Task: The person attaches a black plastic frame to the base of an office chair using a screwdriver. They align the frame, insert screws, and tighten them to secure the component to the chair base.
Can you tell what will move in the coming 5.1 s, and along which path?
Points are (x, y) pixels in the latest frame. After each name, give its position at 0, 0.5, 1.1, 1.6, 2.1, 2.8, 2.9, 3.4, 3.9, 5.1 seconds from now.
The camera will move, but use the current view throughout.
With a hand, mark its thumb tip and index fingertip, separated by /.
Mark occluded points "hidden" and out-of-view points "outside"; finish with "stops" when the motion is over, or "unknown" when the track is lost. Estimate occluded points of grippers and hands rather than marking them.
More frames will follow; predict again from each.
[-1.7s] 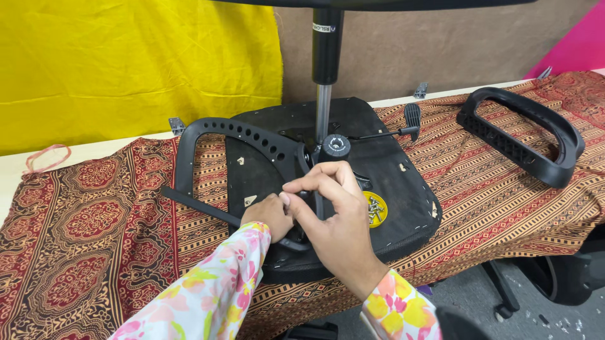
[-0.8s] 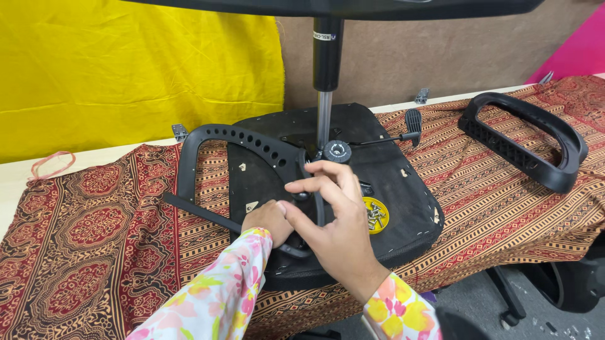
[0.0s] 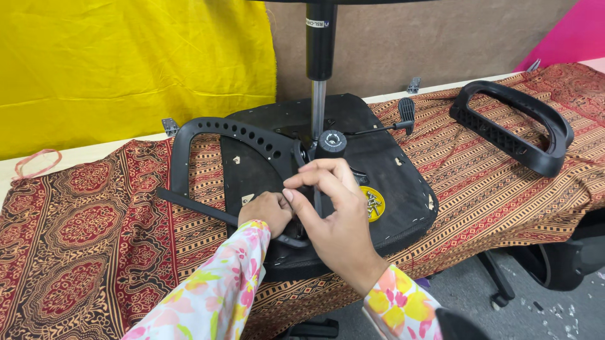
black-handled screwdriver: (305, 196) (309, 192) (308, 191) (308, 192) (318, 201) (303, 200) (303, 199) (294, 189) (291, 196) (301, 193)
right hand: (289, 195)/(294, 182) (295, 194)/(298, 179) (295, 193)/(296, 176) (297, 189)/(300, 172) (297, 185)/(300, 169) (302, 178)/(297, 164) (295, 180)/(297, 148) (284, 190)/(292, 167) (290, 181)/(286, 163) (290, 185)/(297, 170)

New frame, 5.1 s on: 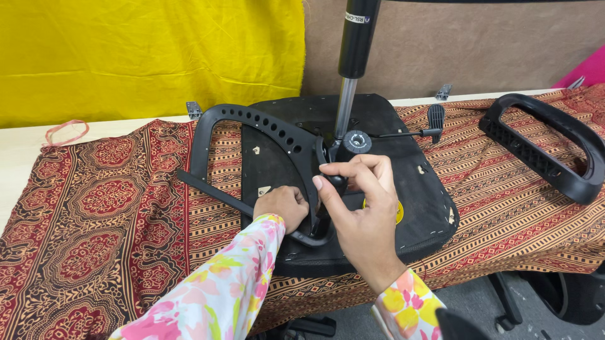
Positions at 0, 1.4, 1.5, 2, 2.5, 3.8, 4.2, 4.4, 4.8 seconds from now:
right hand: (320, 182)/(328, 167) (337, 175)/(334, 159) (323, 185)/(334, 167) (318, 189)/(324, 171) (329, 185)/(322, 166) (318, 191)/(328, 169) (339, 179)/(337, 161) (325, 191)/(332, 169) (335, 180)/(331, 162)

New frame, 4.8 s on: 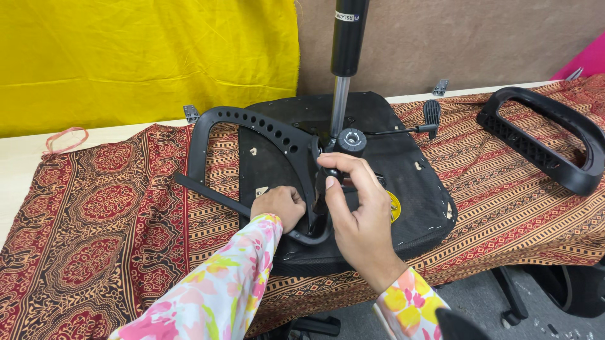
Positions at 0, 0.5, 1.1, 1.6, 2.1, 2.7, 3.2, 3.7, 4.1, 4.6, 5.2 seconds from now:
right hand: (328, 178)/(324, 160) (325, 180)/(323, 162) (311, 188)/(311, 171) (303, 196)/(306, 180) (304, 201)/(313, 181) (310, 199)/(316, 182) (328, 189)/(326, 172) (317, 190)/(320, 176) (312, 200)/(325, 180) (325, 194)/(322, 182) (331, 190)/(326, 174)

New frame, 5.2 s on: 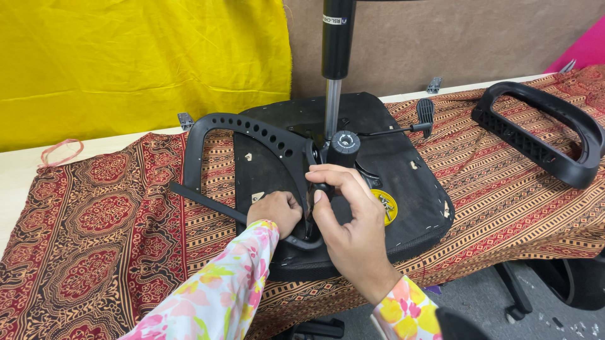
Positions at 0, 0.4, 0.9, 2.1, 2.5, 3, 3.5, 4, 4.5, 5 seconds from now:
right hand: (319, 193)/(314, 177) (305, 197)/(310, 184) (301, 203)/(312, 181) (317, 198)/(314, 181) (309, 199)/(308, 183) (303, 197)/(310, 185) (302, 198)/(309, 182) (303, 201)/(305, 178) (307, 194)/(306, 174) (305, 194)/(304, 179)

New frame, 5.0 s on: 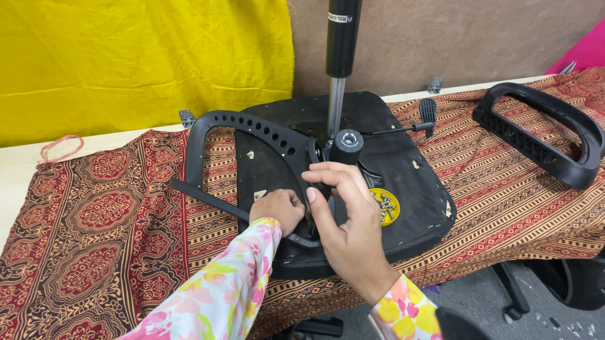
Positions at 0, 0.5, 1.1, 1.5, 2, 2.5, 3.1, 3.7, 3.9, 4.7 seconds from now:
right hand: (311, 192)/(309, 177) (301, 199)/(306, 183) (301, 200)/(312, 181) (322, 192)/(314, 169) (314, 194)/(310, 176) (302, 201)/(316, 182) (305, 203)/(314, 184) (315, 194)/(314, 174) (307, 195)/(310, 178) (313, 195)/(312, 175)

